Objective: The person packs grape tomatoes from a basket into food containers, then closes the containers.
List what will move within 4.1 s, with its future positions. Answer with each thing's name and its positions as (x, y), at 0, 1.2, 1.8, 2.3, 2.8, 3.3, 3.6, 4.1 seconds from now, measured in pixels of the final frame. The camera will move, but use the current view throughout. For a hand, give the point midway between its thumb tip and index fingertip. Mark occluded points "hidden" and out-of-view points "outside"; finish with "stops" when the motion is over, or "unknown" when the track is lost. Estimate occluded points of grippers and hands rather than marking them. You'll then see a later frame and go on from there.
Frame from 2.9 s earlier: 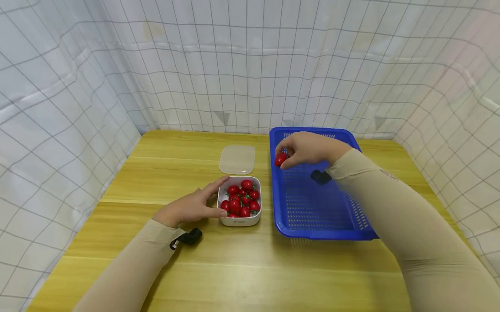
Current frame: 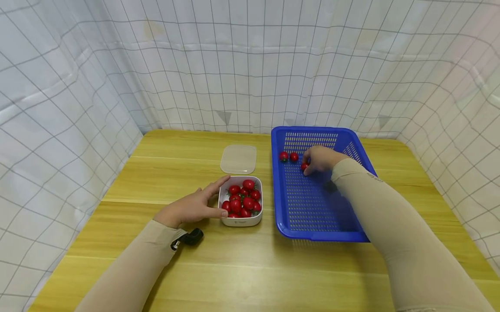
red grape tomato: (305, 167) (300, 171) (287, 160) (258, 178) (252, 184) stops
right hand: (296, 171) (292, 175) (276, 170) (249, 186) (246, 191) (243, 191) stops

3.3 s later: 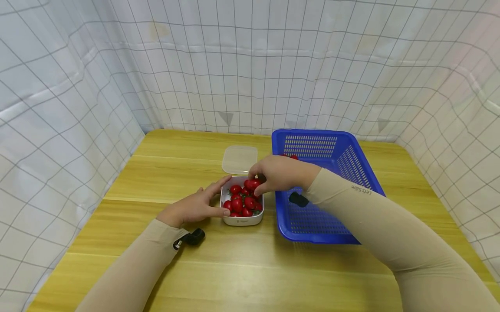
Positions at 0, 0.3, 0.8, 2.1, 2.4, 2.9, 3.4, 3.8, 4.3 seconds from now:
red grape tomato: (254, 185) (253, 185) (252, 187) (250, 188) (250, 188) (237, 189) stops
right hand: (245, 191) (244, 192) (243, 193) (242, 193) (241, 193) (240, 179) (282, 152) (287, 162) (285, 166)

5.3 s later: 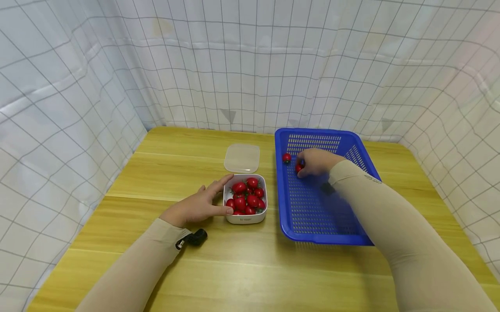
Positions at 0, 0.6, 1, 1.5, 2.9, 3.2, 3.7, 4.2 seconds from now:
red grape tomato: (298, 168) (297, 166) (295, 167) (290, 156) (243, 176) (241, 187) stops
right hand: (291, 173) (288, 172) (285, 172) (280, 163) (234, 182) (230, 184) (260, 152) (283, 158)

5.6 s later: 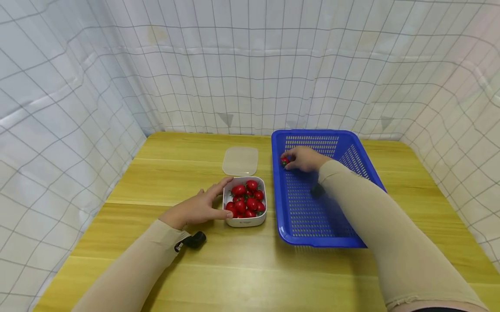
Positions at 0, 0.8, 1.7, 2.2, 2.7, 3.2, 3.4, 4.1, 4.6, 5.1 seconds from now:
red grape tomato: (285, 160) (275, 148) (246, 185) (243, 194) stops
left hand: (225, 194) (225, 194) (225, 194) (224, 194) (225, 194) (219, 177) (212, 166) (216, 160) (225, 167) (219, 170)
right hand: (275, 163) (263, 155) (236, 190) (237, 181) (240, 178) (237, 155) (235, 144) (238, 147) (230, 144) (237, 151)

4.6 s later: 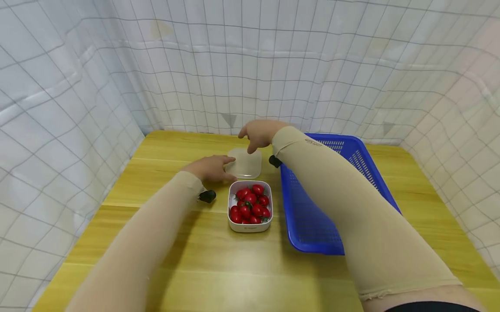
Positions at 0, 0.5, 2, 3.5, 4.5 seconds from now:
translucent plastic container lid: (243, 163) (240, 163) (234, 167) (227, 157) (234, 142)
left hand: (228, 169) (222, 172) (217, 166) (210, 144) (213, 126)
right hand: (235, 145) (241, 153) (245, 171) (230, 148) (239, 126)

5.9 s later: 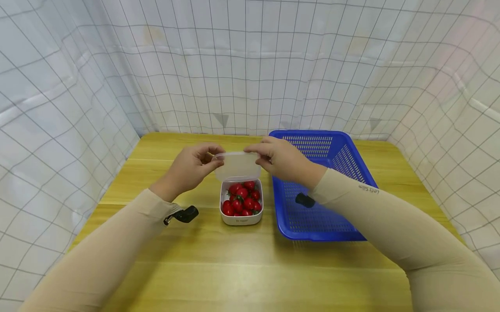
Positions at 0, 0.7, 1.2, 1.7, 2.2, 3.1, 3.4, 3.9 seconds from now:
translucent plastic container lid: (237, 166) (239, 172) (240, 184) (241, 191) (242, 193) stops
left hand: (216, 160) (216, 172) (219, 188) (221, 205) (223, 209) (234, 198) (233, 198) (231, 194)
right hand: (243, 157) (244, 170) (248, 191) (250, 204) (245, 197) (245, 197) stops

